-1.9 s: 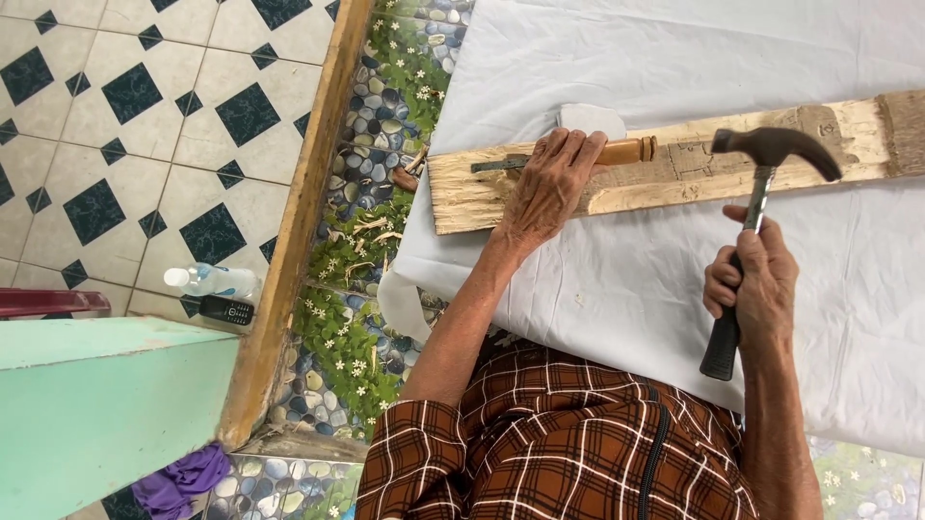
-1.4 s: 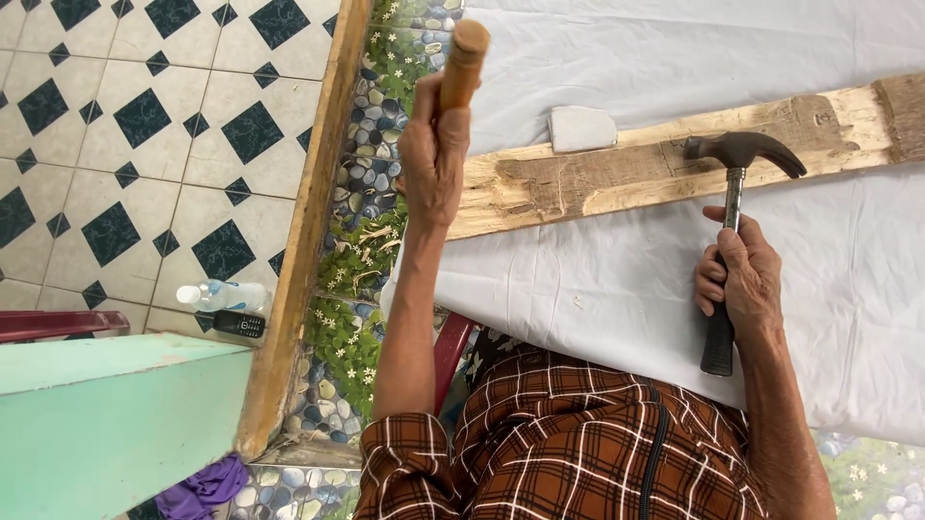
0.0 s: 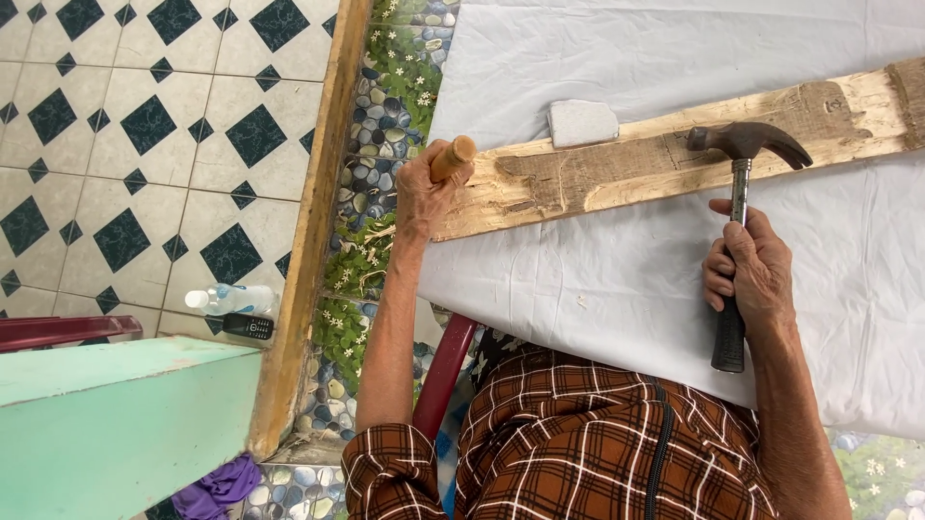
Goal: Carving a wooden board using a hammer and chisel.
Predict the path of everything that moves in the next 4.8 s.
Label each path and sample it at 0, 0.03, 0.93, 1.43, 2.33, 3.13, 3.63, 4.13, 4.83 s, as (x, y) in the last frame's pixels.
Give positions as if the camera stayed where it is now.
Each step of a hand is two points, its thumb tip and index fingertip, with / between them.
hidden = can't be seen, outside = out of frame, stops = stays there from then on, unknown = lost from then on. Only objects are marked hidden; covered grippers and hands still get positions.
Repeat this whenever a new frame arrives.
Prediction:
chisel with wooden handle: (438, 170) (436, 169) (414, 168) (448, 178) (432, 192) (428, 186) (441, 181) (562, 181) (534, 138)
left hand: (472, 165)/(459, 159) (469, 163)/(458, 156) (442, 149)/(438, 151) (467, 184)/(462, 170) (451, 176)/(453, 166) (449, 179)/(450, 168) (470, 155)/(477, 151) (612, 174)/(594, 170) (588, 128)/(566, 109)

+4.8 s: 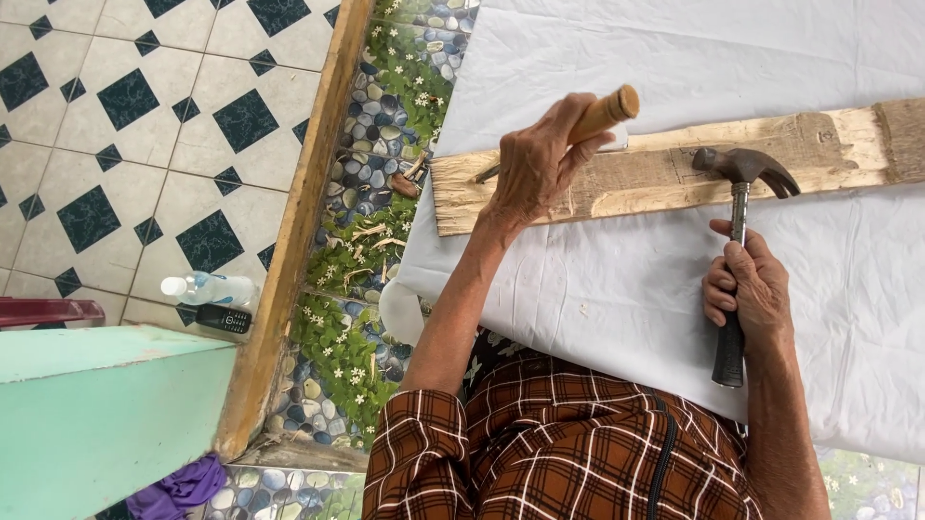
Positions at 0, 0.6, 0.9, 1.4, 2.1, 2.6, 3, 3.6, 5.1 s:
claw hammer with black grip: (736, 246) (740, 245) (751, 190) (739, 193) (737, 201) (728, 213) (740, 211) (706, 218) (721, 234)
chisel with wooden handle: (556, 140) (561, 136) (563, 142) (563, 147) (561, 150) (559, 149) (552, 156) (550, 153) (601, 276)
left hand: (611, 135)/(591, 114) (609, 126)/(589, 117) (620, 136)/(596, 122) (616, 140)/(597, 125) (596, 136)/(591, 129) (595, 136)/(593, 128) (601, 141)/(583, 136) (595, 137)/(584, 135) (474, 166)/(468, 169)
right hand: (729, 241)/(712, 225) (738, 237)/(716, 225) (737, 197)/(720, 175) (730, 194)/(707, 176) (726, 201)/(709, 179) (722, 211)/(690, 191) (733, 206)/(705, 189) (701, 214)/(674, 198) (599, 289)/(598, 263)

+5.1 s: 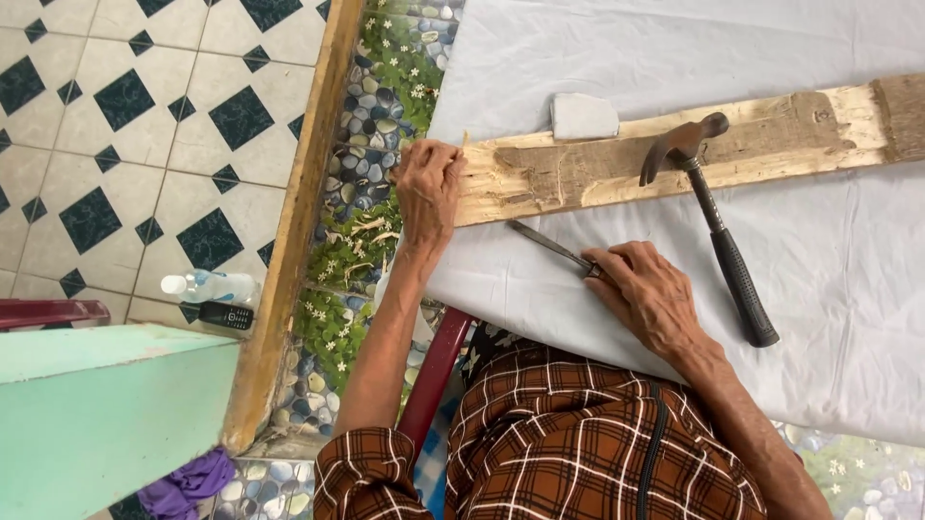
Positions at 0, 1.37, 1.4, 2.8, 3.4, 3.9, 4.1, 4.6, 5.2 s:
chisel with wooden handle: (593, 267) (599, 265) (599, 265) (582, 209) (587, 201) (579, 203) (596, 205) (560, 158) (475, 102)
left hand: (464, 159)/(459, 163) (490, 195)/(486, 179) (489, 194)/(485, 182) (442, 163)/(455, 137) (439, 162)/(450, 133) (443, 160)/(452, 133) (447, 160)/(454, 134) (440, 157)/(449, 137) (437, 157)/(447, 136)
right hand: (591, 280)/(589, 254) (595, 274)/(596, 248) (595, 274)/(596, 249) (583, 220)/(577, 208) (586, 212)/(577, 194) (575, 214)/(570, 209) (594, 214)/(591, 208) (576, 156)/(583, 119) (421, 79)/(415, 82)

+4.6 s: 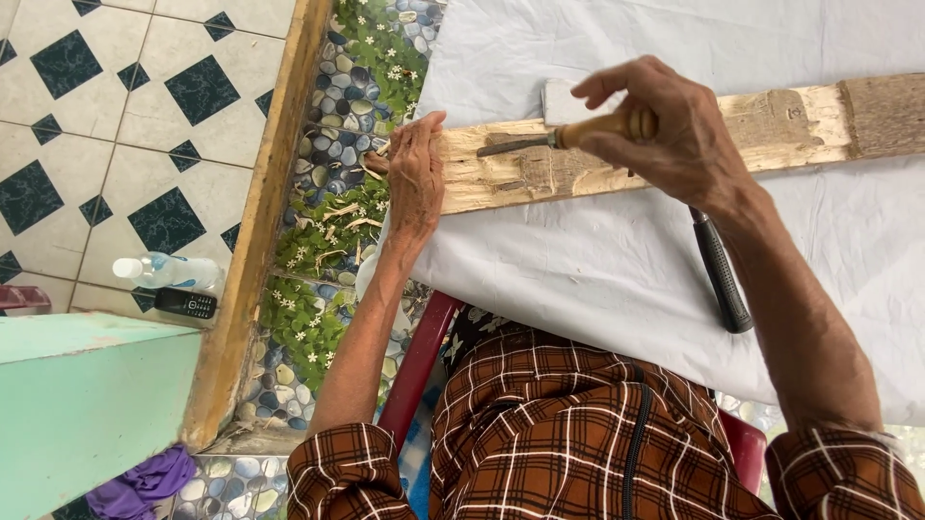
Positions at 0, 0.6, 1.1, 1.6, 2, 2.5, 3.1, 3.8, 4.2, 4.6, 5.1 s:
chisel with wooden handle: (564, 137) (482, 72) (466, 68) (511, 80) (528, 91) (535, 109) (569, 114) (560, 119) (534, 117) (532, 90) (552, 112)
left hand: (433, 135)/(442, 115) (429, 135)/(439, 113) (434, 135)/(445, 117) (427, 144)/(441, 108) (421, 146)/(436, 103) (420, 150)/(437, 105) (427, 147)/(440, 106) (431, 138)/(441, 106) (425, 145)/(438, 105) stops
right hand: (580, 136)/(589, 98) (429, 43)/(419, 48) (414, 43)/(398, 35) (477, 77)/(471, 82) (491, 92)/(488, 97) (498, 108)/(496, 120) (533, 116)/(534, 127) (525, 116)/(526, 124) (501, 122)/(500, 132) (494, 94)/(487, 95) (517, 122)/(515, 134)

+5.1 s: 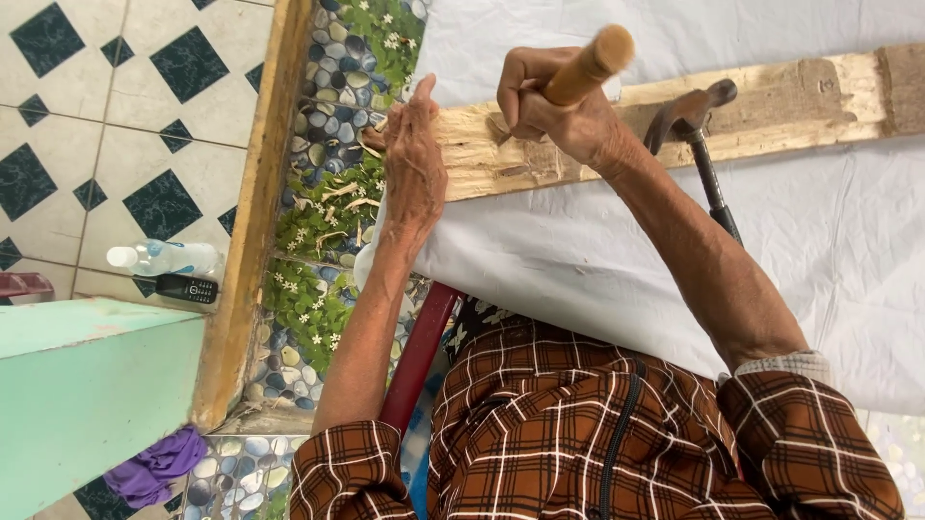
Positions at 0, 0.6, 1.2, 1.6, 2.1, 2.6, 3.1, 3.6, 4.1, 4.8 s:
chisel with wooden handle: (556, 92) (529, 109) (482, 71) (488, 58) (498, 35) (516, 60) (562, 115) (640, 107) (668, 222) (658, 220)
left hand: (418, 126)/(428, 80) (421, 132)/(431, 81) (416, 129)/(413, 82) (408, 127)/(416, 77) (410, 127)/(416, 75) (416, 128)/(419, 76) (418, 121)/(422, 76) (423, 120)/(433, 83) (460, 143)/(462, 124) (470, 157)/(464, 151)
right hand: (518, 104)/(516, 118) (503, 120)/(486, 134) (449, 78)/(441, 75) (457, 70)/(450, 82) outside/(464, 15) (480, 27)/(465, 18) (521, 96)/(513, 108) (588, 92)/(589, 101) (632, 207)/(635, 191) (622, 206)/(623, 196)

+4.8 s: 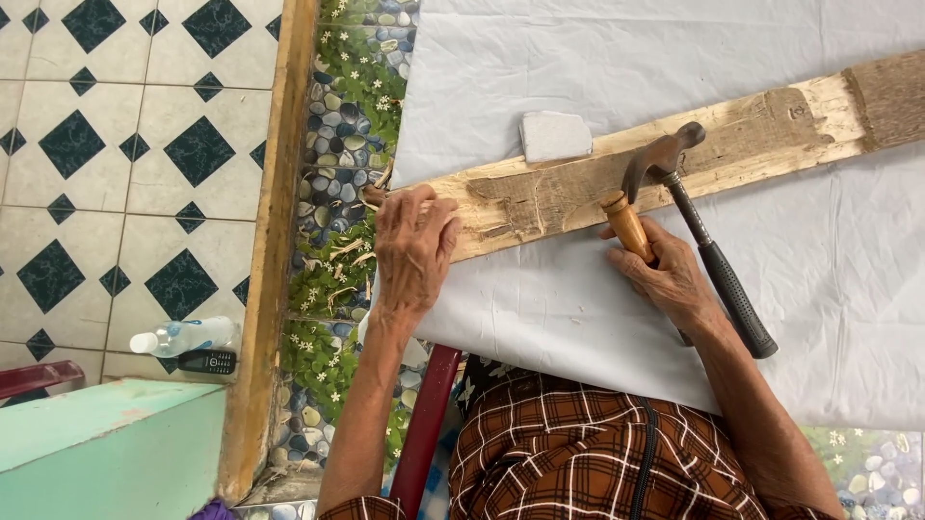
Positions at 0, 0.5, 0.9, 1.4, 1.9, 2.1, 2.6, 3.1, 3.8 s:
chisel with wooden handle: (646, 260) (647, 265) (646, 263) (646, 264) (643, 216) (696, 222) (696, 269) (710, 293) (724, 338)
left hand: (457, 217)/(451, 211) (461, 217)/(475, 208) (460, 183)/(457, 191) (423, 194)/(432, 184) (498, 219)/(516, 204) (663, 249)/(690, 218) (715, 286)/(720, 279) (704, 274)/(693, 214) (722, 302)/(718, 279)
right hand: (608, 250)/(609, 239) (609, 247)/(611, 240) (610, 244)/(611, 237) (627, 230)/(608, 232) (659, 195)/(657, 165) (713, 203)/(734, 188) (784, 282)/(748, 269) (694, 328)/(716, 299) (683, 347)/(722, 323)

